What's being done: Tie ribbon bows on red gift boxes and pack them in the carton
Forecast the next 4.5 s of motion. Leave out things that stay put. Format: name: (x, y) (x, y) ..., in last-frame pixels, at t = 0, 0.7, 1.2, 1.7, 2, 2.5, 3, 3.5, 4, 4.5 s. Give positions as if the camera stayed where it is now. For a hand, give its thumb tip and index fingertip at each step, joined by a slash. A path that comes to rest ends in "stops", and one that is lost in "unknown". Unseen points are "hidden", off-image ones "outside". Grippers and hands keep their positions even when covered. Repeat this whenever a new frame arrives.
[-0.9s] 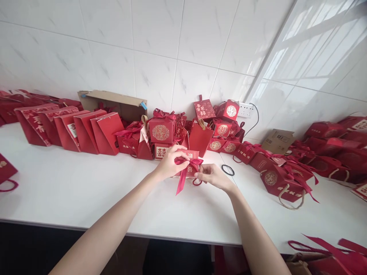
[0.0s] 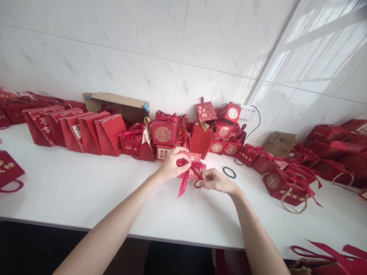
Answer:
left hand: (189, 162)/(189, 164) (189, 162)/(190, 162) (193, 166)/(191, 166) (193, 167)/(191, 167) (190, 163)/(191, 164) (189, 160)/(190, 162) (185, 157)/(183, 160) (185, 157)/(181, 165) (184, 158)/(183, 163) (187, 160)/(188, 163)
right hand: (195, 183)/(209, 184) (178, 184)/(178, 198) (177, 187)/(179, 203) (177, 188)/(179, 204) (175, 189)/(178, 205) (212, 161)/(211, 177) (202, 160)/(203, 169) (204, 158)/(206, 167) (203, 157)/(206, 166) (193, 179)/(202, 150)

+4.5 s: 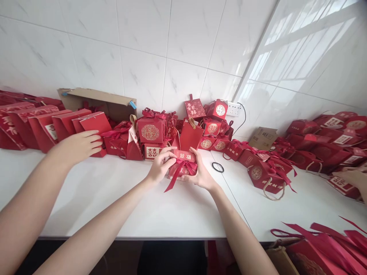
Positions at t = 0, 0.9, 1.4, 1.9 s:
left hand: (175, 158)/(176, 161) (172, 159)/(177, 156) (173, 157)/(175, 160) (172, 156)/(172, 154)

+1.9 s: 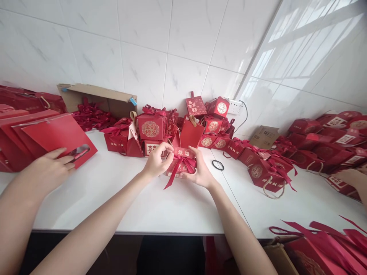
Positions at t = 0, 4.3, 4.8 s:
stack of folded red gift bags: hidden (343, 204) (329, 198)
left hand: (172, 153)/(172, 151) (253, 204)/(252, 207) (290, 228)/(296, 224)

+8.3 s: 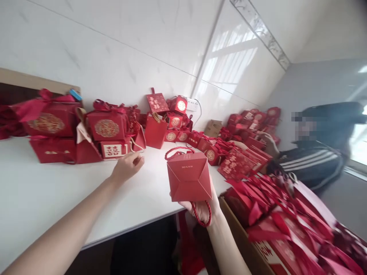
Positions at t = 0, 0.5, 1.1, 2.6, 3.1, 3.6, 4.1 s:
small red gift box with ribbon bow: (189, 177) (266, 259) (266, 236) outside outside outside hidden
right hand: (204, 170)/(183, 171) (309, 274)/(263, 242) (287, 247)/(252, 234) outside outside outside (200, 192)/(197, 187)

